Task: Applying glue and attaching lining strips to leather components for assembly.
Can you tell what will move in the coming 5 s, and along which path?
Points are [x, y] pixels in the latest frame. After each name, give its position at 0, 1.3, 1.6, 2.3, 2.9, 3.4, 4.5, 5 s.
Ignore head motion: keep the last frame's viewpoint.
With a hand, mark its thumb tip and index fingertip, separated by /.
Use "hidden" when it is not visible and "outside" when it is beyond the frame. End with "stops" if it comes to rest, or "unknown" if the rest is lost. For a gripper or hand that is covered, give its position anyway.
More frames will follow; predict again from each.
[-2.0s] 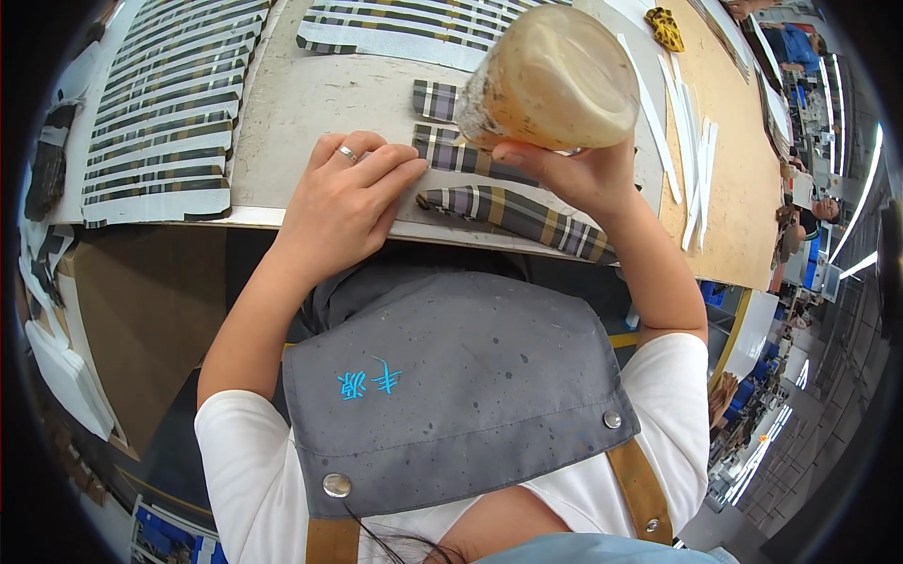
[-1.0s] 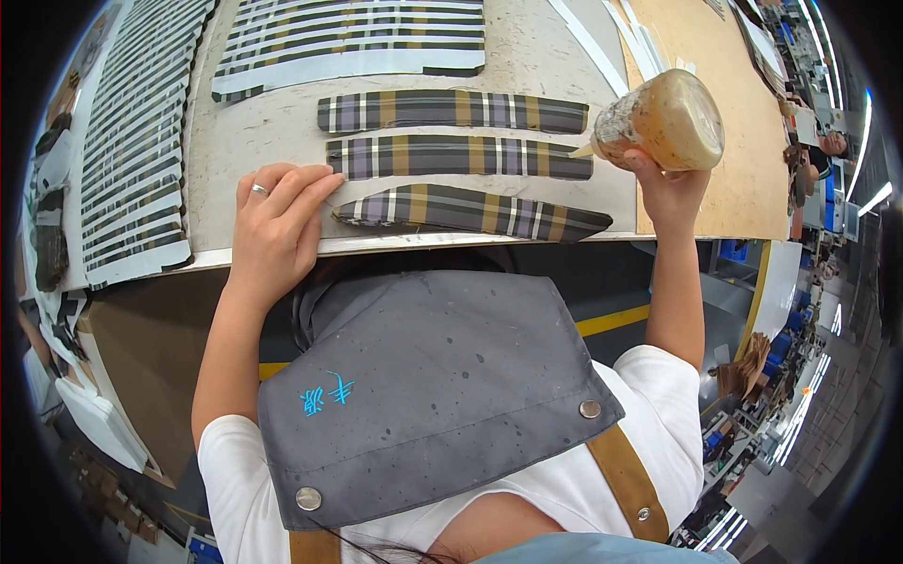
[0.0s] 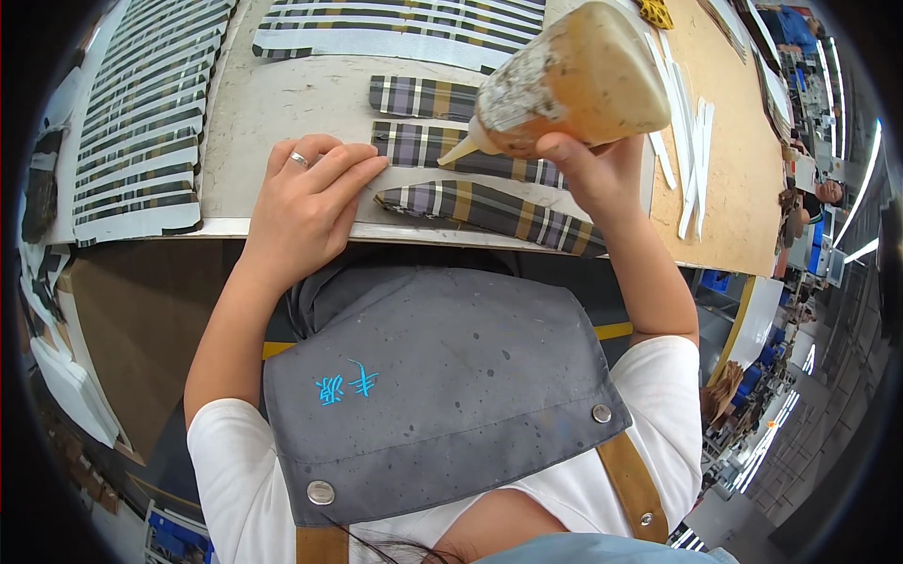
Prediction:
glue squeeze bottle: [564, 85] [677, 162] [756, 162] [724, 216] [719, 227] stops
white lining strip: hidden hidden hidden hidden hidden [659, 128] [693, 174] [655, 179]
left hand: [347, 189]/[377, 159] [336, 190]/[375, 161] [336, 187]/[374, 157] [326, 156]/[352, 137] [464, 128]/[510, 128] [508, 130]/[548, 130] [611, 159]/[626, 131] [616, 149]/[616, 113]
right hand: [535, 142]/[551, 58] [641, 188]/[686, 142] [780, 182]/[741, 143] [714, 215]/[729, 216] [645, 115]/[657, 110] [642, 94]/[651, 95] [698, 155]/[694, 149] [646, 170]/[616, 144]

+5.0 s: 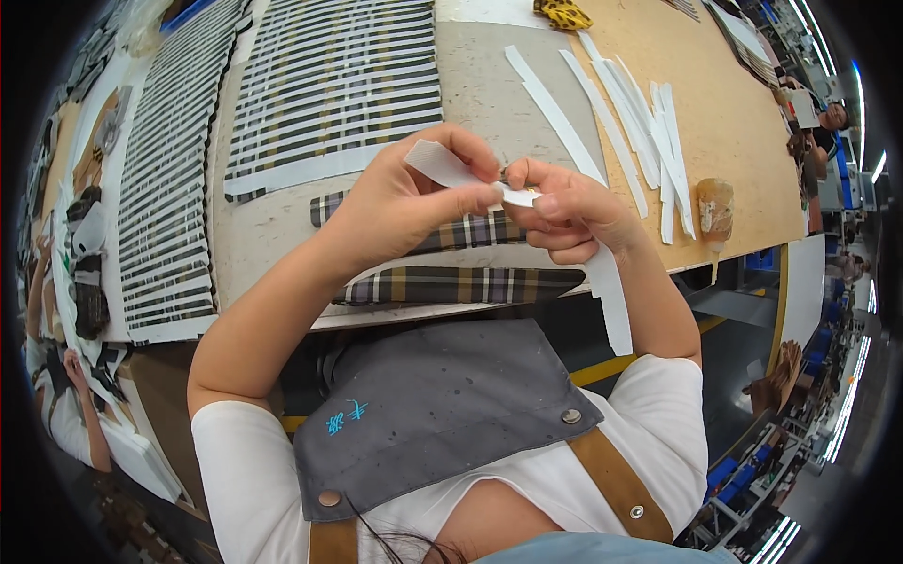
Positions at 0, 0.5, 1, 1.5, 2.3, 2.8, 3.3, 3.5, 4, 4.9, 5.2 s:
white lining strip: [557, 211] [430, 192] [424, 200] [424, 201] [432, 199] stops
left hand: [494, 203]/[494, 163] [360, 191]/[341, 182] [346, 203]/[339, 196] [340, 202]/[334, 197] [394, 239]/[401, 213] stops
right hand: [539, 208]/[516, 189] [482, 182]/[487, 191] [466, 183]/[479, 181] [461, 187]/[473, 182] [462, 190]/[475, 181] [534, 179]/[538, 174] [534, 183]/[534, 176] [533, 183]/[534, 176] [527, 184]/[512, 169] [434, 237]/[390, 210] [439, 239]/[387, 211]

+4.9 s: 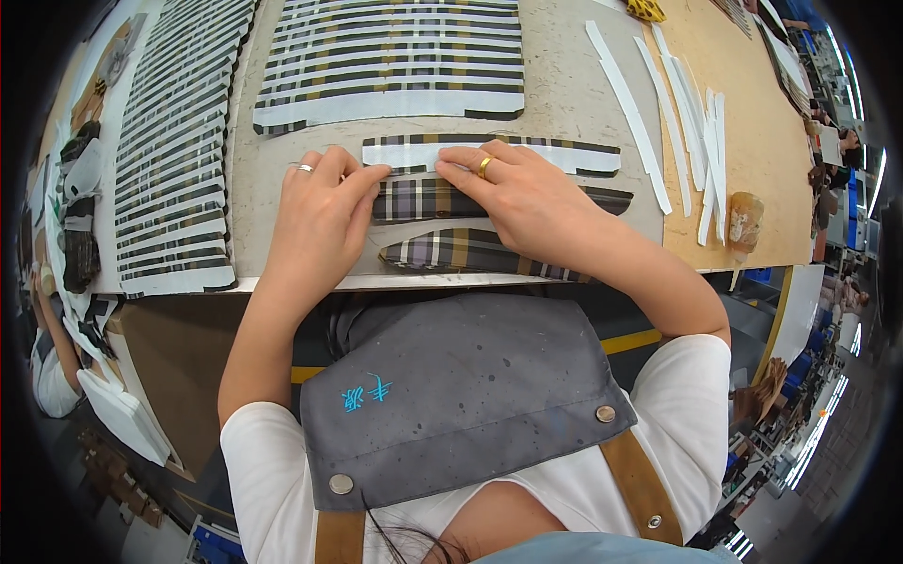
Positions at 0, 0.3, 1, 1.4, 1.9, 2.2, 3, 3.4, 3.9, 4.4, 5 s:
white lining strip: [632, 113] [632, 113] [632, 113] [632, 113] [632, 113] [632, 104] [664, 121] [703, 89] [737, 118] outside [562, 94]
white lining strip: hidden hidden hidden hidden [618, 110] [614, 100] [640, 117] [654, 107] [666, 157] [786, 148] [641, 128]
left hand: [364, 189]/[380, 174] [365, 195]/[384, 176] [367, 195]/[377, 177] [373, 189]/[378, 175] [391, 169]/[395, 153] [416, 173]/[420, 154] [611, 139]/[606, 121] [680, 105]/[664, 108] [670, 118]/[671, 106] outside [574, 117]/[588, 107]
right hand: [492, 201]/[449, 165] [494, 203]/[445, 166] [538, 200]/[507, 174] [643, 184]/[627, 170] [640, 132]/[641, 136] [624, 132]/[635, 126] [642, 115]/[643, 117] [672, 120]/[671, 114] [692, 124]/[687, 116] [790, 163]/[795, 152] [609, 138]/[595, 124]

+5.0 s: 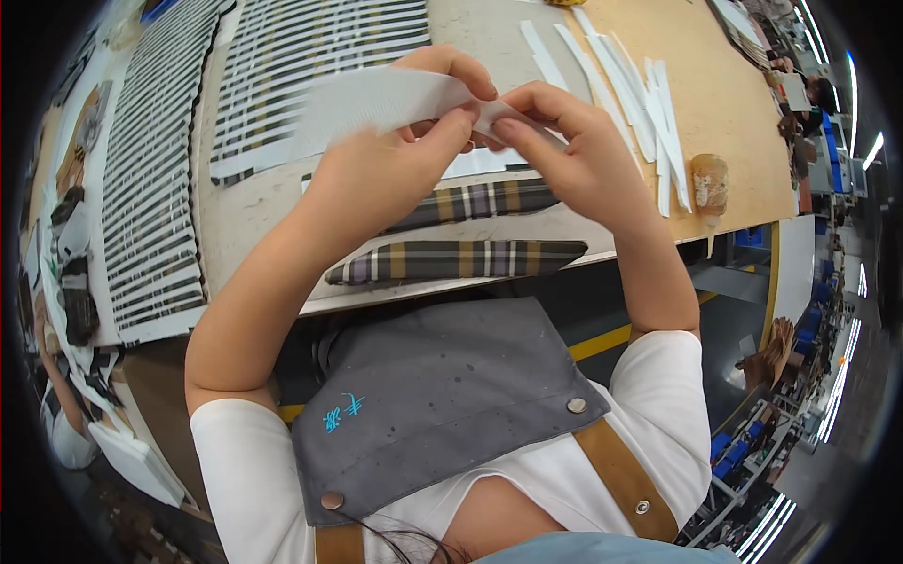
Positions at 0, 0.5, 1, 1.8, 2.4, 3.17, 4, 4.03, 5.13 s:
white lining strip: [430, 96] [423, 212] [421, 214] [425, 214] [441, 210] [439, 211] [439, 211] [439, 211] [451, 212]
left hand: [467, 114]/[481, 102] [334, 227]/[330, 217] [336, 228]/[332, 219] [347, 227]/[347, 204] [428, 269]/[438, 223] [431, 267]/[438, 222] [361, 277]/[354, 249] [364, 279]/[356, 249] [420, 227]/[435, 178]
right hand: [509, 125]/[497, 116] [472, 201]/[489, 195] [467, 205]/[480, 197] [468, 207]/[480, 196] [537, 194]/[542, 175] [589, 175]/[591, 170] [446, 254]/[403, 229] [447, 254]/[403, 228] [576, 188]/[568, 176]

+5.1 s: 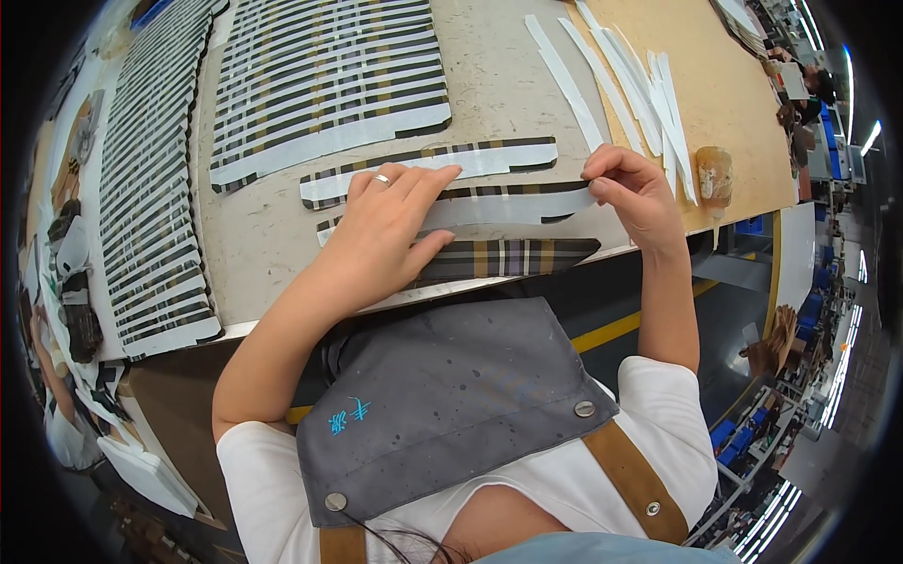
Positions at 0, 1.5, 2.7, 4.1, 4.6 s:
blunt-ended plaid strip: [429, 152] [424, 154] [332, 150] stops
blunt-ended plaid strip: [463, 193] [429, 168] [336, 160] stops
white lining strip: [437, 164] [427, 161] [334, 154] stops
white lining strip: [464, 210] [433, 184] [342, 173] stops
stack of pointed plaid strips: [477, 258] [477, 258] [477, 258] [477, 258] [452, 240]
left hand: [434, 226]/[450, 176] [328, 199]/[321, 173] [228, 191]/[218, 174] [271, 174]/[262, 151] [408, 269]/[413, 235]
right hand: [590, 184]/[582, 172] [551, 161]/[552, 137] [460, 124]/[465, 106] [461, 149]/[444, 114] [454, 268]/[447, 233]

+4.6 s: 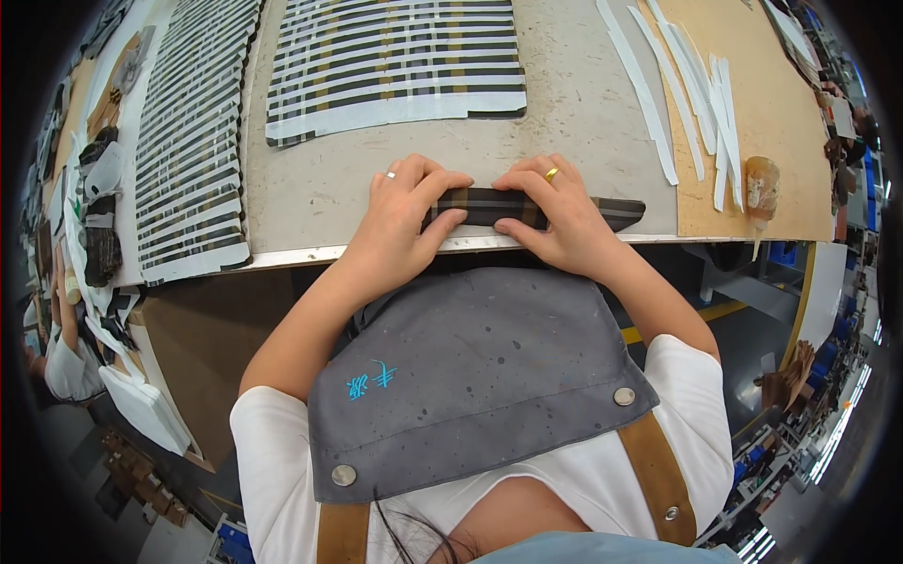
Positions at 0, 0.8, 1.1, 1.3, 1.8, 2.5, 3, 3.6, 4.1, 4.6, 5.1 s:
stack of pointed plaid strips: [498, 207] [501, 186] [508, 167] [510, 175] [505, 177] [518, 178] [518, 178] [510, 177] [506, 180] stops
blunt-ended plaid strip: hidden hidden hidden hidden [497, 174] [498, 141] [504, 136] stops
left hand: [456, 221]/[466, 188] [446, 176]/[446, 166] [448, 162]/[447, 155] [452, 173]/[454, 168] [448, 175]/[452, 165] [385, 143]/[392, 129] [388, 138]/[383, 122] [462, 188]/[472, 162] stops
right hand: [502, 228]/[502, 192] [550, 192]/[550, 169] [565, 165]/[561, 149] [565, 172]/[561, 156] [511, 183]/[509, 172] [595, 147]/[588, 129] [612, 135]/[613, 120] [529, 180]/[533, 158] [530, 179]/[531, 166] [510, 180]/[509, 164] [512, 180]/[513, 170]

